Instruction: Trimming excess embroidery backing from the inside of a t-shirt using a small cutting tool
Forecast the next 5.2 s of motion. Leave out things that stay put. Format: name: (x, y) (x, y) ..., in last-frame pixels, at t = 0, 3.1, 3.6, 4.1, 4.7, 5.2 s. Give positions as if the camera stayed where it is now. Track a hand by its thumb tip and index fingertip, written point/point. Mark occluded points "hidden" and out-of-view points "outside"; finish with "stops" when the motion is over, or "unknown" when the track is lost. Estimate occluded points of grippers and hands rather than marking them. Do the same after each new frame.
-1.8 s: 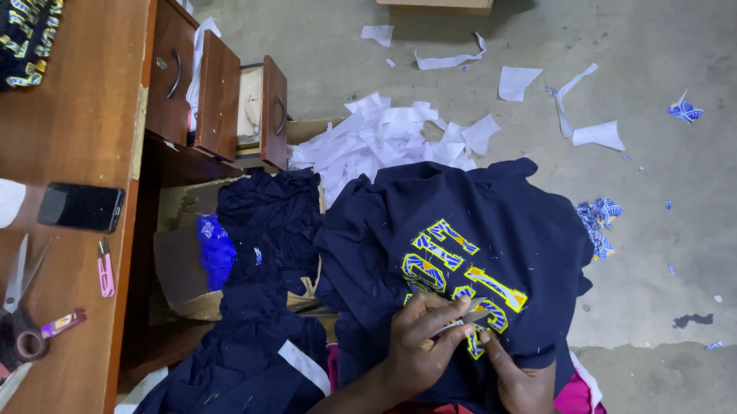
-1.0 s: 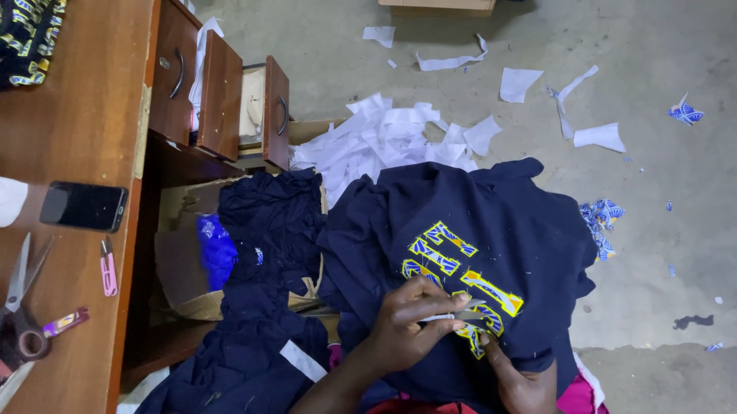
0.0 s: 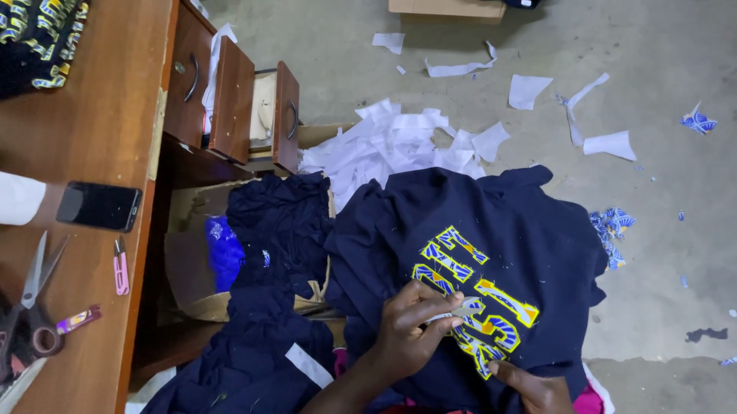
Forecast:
small metal thread snips: (456, 312) (449, 314) (453, 313) (464, 316) (471, 302) (473, 309)
left hand: (454, 321)/(460, 300) (454, 325)/(456, 303) (453, 321)/(460, 304) (462, 323)/(469, 301) (469, 311)/(478, 289) (464, 315)/(480, 299)

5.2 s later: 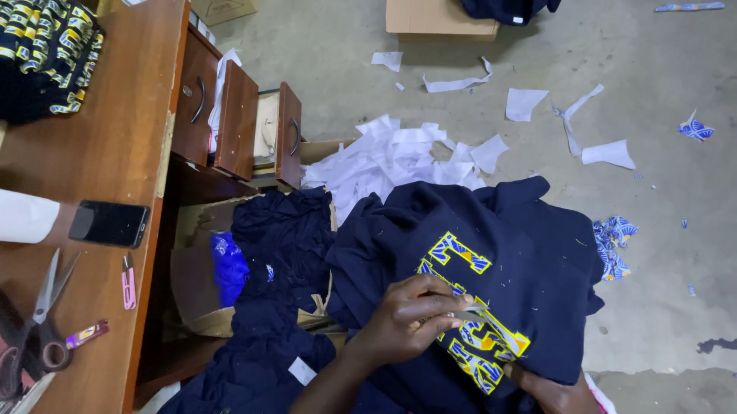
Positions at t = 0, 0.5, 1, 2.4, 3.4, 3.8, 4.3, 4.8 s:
navy shirt with yellow lettering: (466, 286) (465, 282) (466, 283) (461, 285) (453, 279) (448, 282) (450, 281) (453, 278)
small metal thread snips: (463, 313) (458, 305) (459, 304) (455, 326) (457, 331) (476, 332) stops
left hand: (455, 319)/(469, 303) (449, 314)/(461, 300) (452, 316)/(465, 299) (462, 340)/(455, 310) (465, 343)/(460, 318) (481, 342)/(478, 318) stops
right hand: (514, 378)/(527, 324) (513, 374)/(528, 323) (517, 370)/(530, 324) (479, 360)/(503, 320) (526, 333)/(532, 302) (503, 335)/(521, 299) (507, 334)/(520, 299) (527, 333)/(534, 301)

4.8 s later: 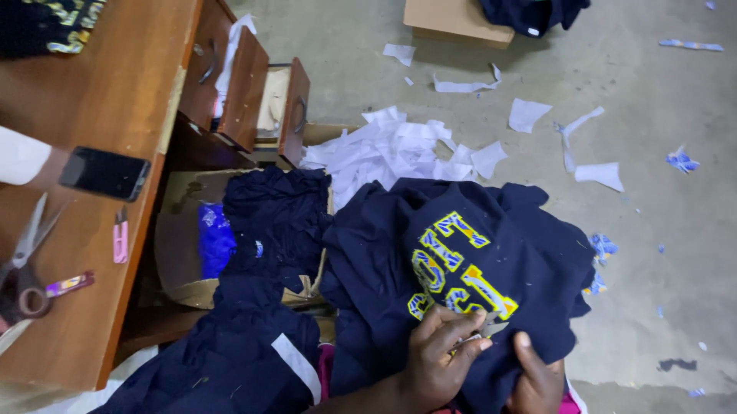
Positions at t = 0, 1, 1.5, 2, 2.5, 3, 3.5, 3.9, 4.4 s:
navy shirt with yellow lettering: (455, 281) (467, 281) (476, 290) (475, 290) (477, 289) (477, 289) (477, 291) stops
small metal thread snips: (483, 330) (428, 314) (435, 313) (455, 322) (448, 318) (449, 314) (458, 317) stops
left hand: (485, 342)/(484, 318) (445, 324)/(443, 296) (437, 327)/(440, 303) (448, 332)/(460, 312) (442, 328)/(448, 310) (439, 321)/(451, 306) (443, 329)/(457, 316) stops
right hand: (523, 342)/(533, 311) (525, 312)/(508, 290) (531, 356)/(516, 316) (524, 357)/(511, 326) (532, 351)/(520, 320) (533, 361)/(527, 324) (521, 374)/(518, 343) (523, 374)/(522, 339) (515, 380)/(513, 353)

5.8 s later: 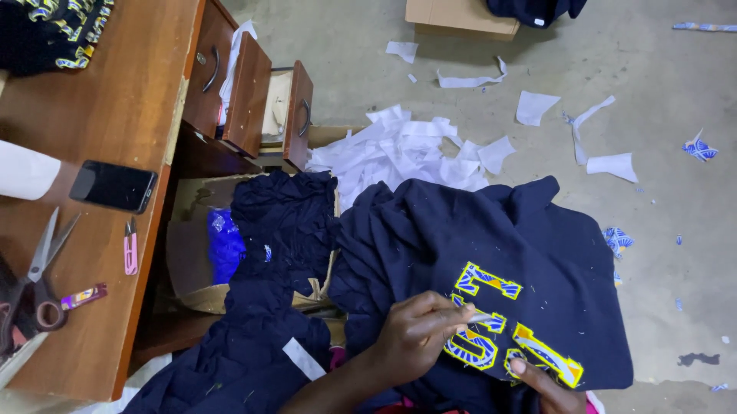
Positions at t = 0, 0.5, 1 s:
right hand: (511, 372)/(520, 345) (514, 364)/(520, 337) (515, 364)/(528, 329)

